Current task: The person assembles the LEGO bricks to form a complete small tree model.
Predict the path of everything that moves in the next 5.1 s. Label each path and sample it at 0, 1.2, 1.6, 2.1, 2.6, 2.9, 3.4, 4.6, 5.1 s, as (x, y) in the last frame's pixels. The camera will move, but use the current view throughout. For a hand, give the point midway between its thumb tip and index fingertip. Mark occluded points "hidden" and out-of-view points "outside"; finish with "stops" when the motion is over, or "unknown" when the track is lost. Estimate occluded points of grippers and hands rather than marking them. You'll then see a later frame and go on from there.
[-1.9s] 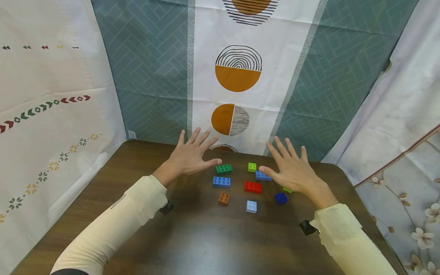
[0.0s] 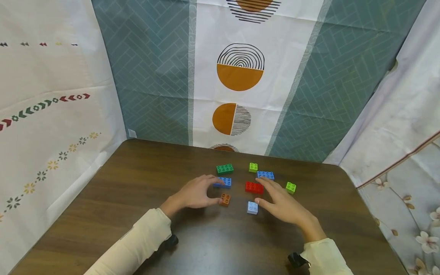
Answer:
small orange-brown LEGO brick: (225, 199) (225, 199) (225, 199) (226, 201) (227, 201) (230, 201) (233, 206) stops
small pale blue LEGO brick: (252, 208) (252, 208) (252, 207) (249, 203) (242, 198) (238, 197) (235, 199) stops
left hand: (221, 193) (219, 199) (220, 200) (221, 201) (223, 202) (226, 203) stops
right hand: (254, 190) (251, 206) (253, 209) (248, 204) (242, 200) (238, 200) (234, 201) stops

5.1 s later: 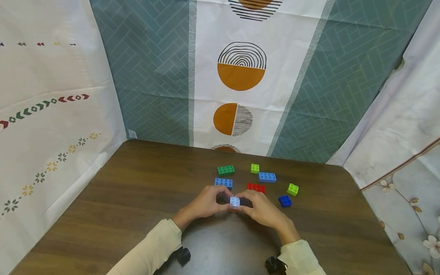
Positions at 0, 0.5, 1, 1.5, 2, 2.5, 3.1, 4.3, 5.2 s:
small dark blue LEGO brick: (285, 201) (285, 201) (285, 201) (285, 201) (285, 201) (285, 201) (284, 201) (248, 198) (236, 199)
right hand: (234, 205) (234, 205) (235, 204) (256, 195) (280, 196) (284, 200) (284, 202) (248, 198) (235, 201)

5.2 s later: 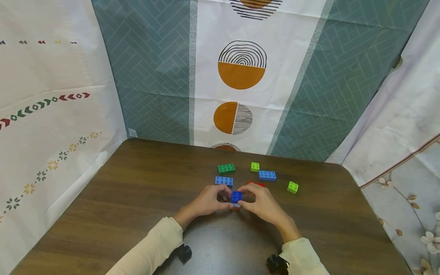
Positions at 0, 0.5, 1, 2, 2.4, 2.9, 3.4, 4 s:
left hand: (231, 203) (232, 197) (232, 198) (231, 199) (232, 195) (228, 180) stops

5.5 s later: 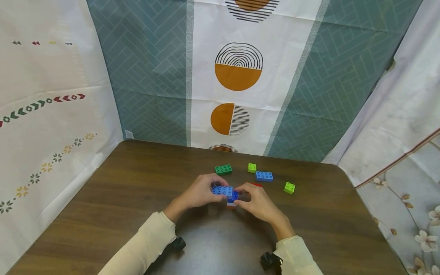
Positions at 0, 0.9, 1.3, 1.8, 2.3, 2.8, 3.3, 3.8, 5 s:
right hand: (232, 198) (232, 198) (232, 198) (231, 198) (231, 198) (231, 198) (234, 195) (256, 181) (261, 175)

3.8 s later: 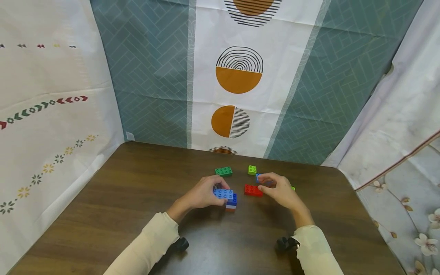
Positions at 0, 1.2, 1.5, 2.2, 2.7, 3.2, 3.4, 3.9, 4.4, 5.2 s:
long blue LEGO brick: (260, 179) (263, 179) (264, 179) (264, 179) (266, 181) (262, 183) (260, 184) (249, 190) (243, 194) (242, 194)
right hand: (256, 183) (261, 178) (261, 178) (262, 178) (263, 181) (259, 184) (257, 185) (245, 192) (238, 195) (235, 196)

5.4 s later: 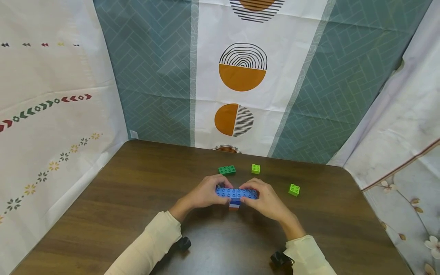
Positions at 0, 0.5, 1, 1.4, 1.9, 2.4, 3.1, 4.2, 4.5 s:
right hand: (238, 195) (237, 195) (237, 196) (236, 196) (236, 197) (236, 196) (248, 184) (259, 190) (259, 190)

